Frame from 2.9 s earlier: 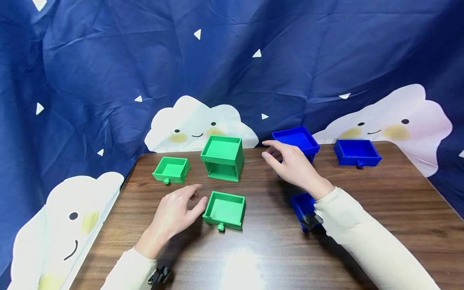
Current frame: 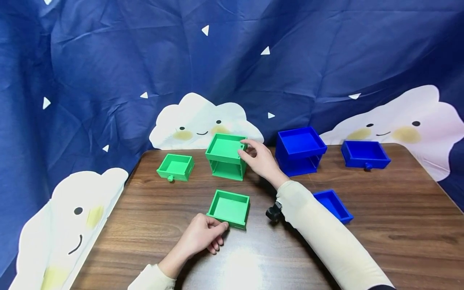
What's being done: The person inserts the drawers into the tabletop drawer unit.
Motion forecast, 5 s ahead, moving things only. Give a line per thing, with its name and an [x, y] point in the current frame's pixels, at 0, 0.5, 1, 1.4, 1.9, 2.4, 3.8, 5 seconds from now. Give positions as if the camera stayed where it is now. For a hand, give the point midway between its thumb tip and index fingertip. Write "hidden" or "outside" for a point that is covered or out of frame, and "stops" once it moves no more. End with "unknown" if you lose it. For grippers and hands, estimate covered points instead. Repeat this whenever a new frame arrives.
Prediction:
small green drawer: [229, 209] [228, 208] [225, 208] [223, 203] [222, 196] [222, 192] [222, 183] [224, 176]
left hand: [234, 229] [234, 229] [229, 225] [226, 219] [226, 212] [227, 207] [227, 196] [230, 190]

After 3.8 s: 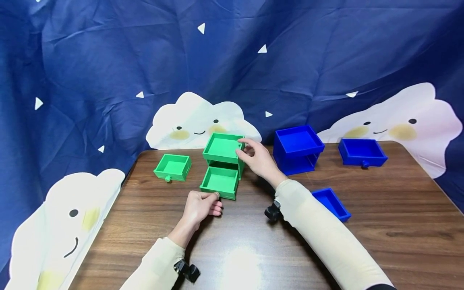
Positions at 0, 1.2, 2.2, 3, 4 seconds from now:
small green drawer: [220, 183] [222, 176] [224, 171] stops
left hand: [225, 196] [228, 189] [230, 179] [230, 176] [207, 177]

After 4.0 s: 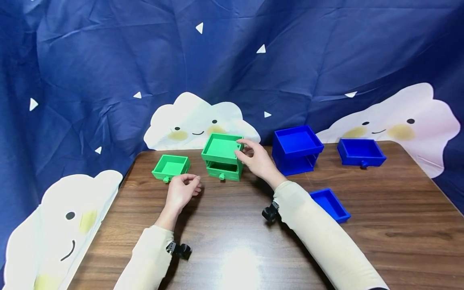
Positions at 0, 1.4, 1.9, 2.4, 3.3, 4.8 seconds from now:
left hand: [205, 178] [184, 181] [177, 179] stops

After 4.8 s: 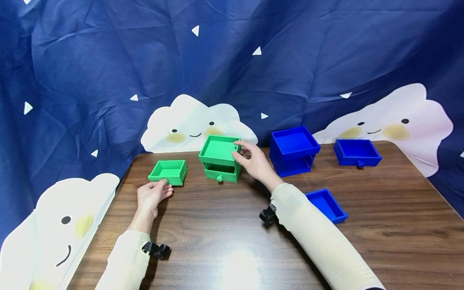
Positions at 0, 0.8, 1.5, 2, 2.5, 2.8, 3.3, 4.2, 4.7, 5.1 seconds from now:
small green drawer: [168, 172] [169, 174] [171, 176] [174, 178] [179, 178] [181, 178] [186, 178] [194, 181] [198, 180] [203, 180]
left hand: [173, 181] [173, 182] [176, 186] [178, 188] [182, 188] [184, 189] [188, 190] [196, 192] [199, 192] [204, 193]

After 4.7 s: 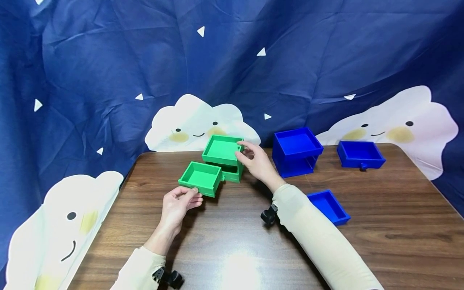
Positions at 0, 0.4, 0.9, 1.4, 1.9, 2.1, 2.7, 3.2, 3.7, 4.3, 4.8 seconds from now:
small green drawer: [201, 179] [205, 179] [211, 179] [215, 178] [217, 178] [217, 178] [217, 178] [217, 176] [219, 173] [220, 169] [221, 168]
left hand: [202, 191] [207, 192] [212, 192] [216, 191] [219, 191] [219, 191] [220, 190] [221, 189] [224, 184] [226, 177] [228, 172]

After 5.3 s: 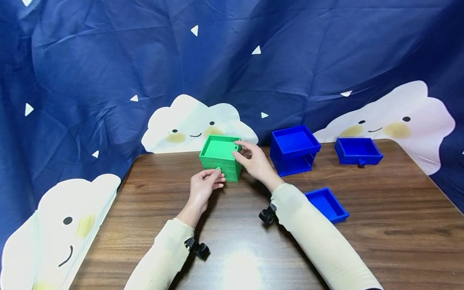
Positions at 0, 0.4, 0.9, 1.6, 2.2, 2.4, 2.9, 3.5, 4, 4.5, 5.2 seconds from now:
left hand: [226, 171] [226, 174] [229, 180] [243, 183] [257, 180] [261, 178] [269, 170] [273, 160] [276, 149] [279, 144] [283, 139]
right hand: [239, 147] [240, 146] [250, 151] [264, 160] [277, 164] [283, 165] [293, 169] [303, 177] [311, 184] [315, 193] [329, 206]

